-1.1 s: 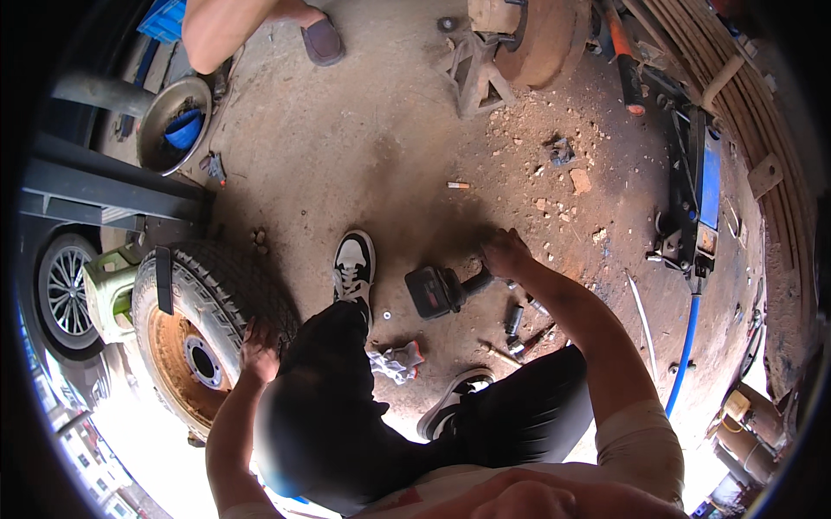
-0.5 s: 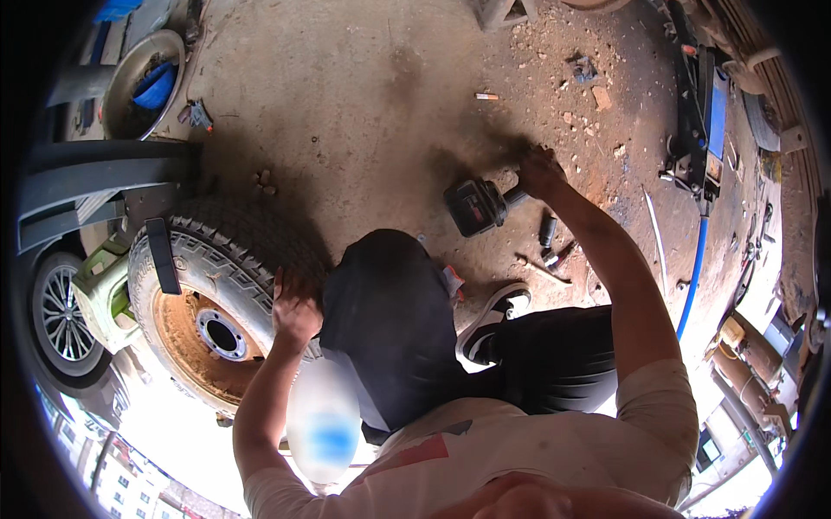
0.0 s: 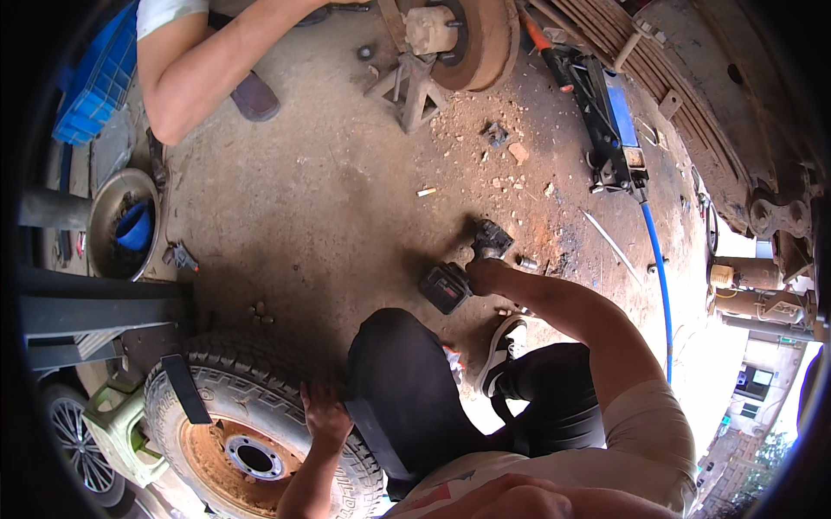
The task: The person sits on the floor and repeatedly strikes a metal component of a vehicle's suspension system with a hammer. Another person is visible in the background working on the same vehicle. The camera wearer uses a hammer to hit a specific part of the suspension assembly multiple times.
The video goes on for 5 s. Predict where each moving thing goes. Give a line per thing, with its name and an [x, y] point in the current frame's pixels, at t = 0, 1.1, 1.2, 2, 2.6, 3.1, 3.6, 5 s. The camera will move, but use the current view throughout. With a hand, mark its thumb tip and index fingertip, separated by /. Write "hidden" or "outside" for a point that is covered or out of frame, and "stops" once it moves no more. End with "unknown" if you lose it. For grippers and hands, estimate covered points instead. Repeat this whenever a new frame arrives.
right hand: [477, 284]/[475, 276] [474, 247]/[471, 244] [474, 245]/[471, 242] [472, 236]/[469, 234] [470, 239]/[466, 235] [471, 237]/[468, 234] [470, 237]/[467, 234] [555, 69]/[556, 81]

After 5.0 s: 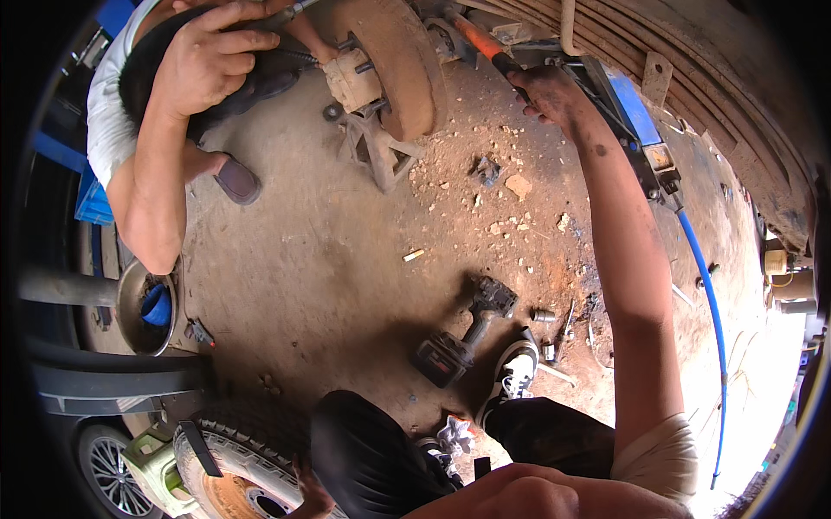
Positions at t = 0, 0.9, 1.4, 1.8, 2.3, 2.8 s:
hammer with orange and black handle: [488, 47] [491, 67] [492, 61] [495, 56] hidden hidden
right hand: [510, 76]/[519, 92] [489, 79]/[488, 74] [493, 79]/[500, 87] [495, 82]/[504, 90] [496, 83]/[497, 85] [508, 79]/[506, 82]

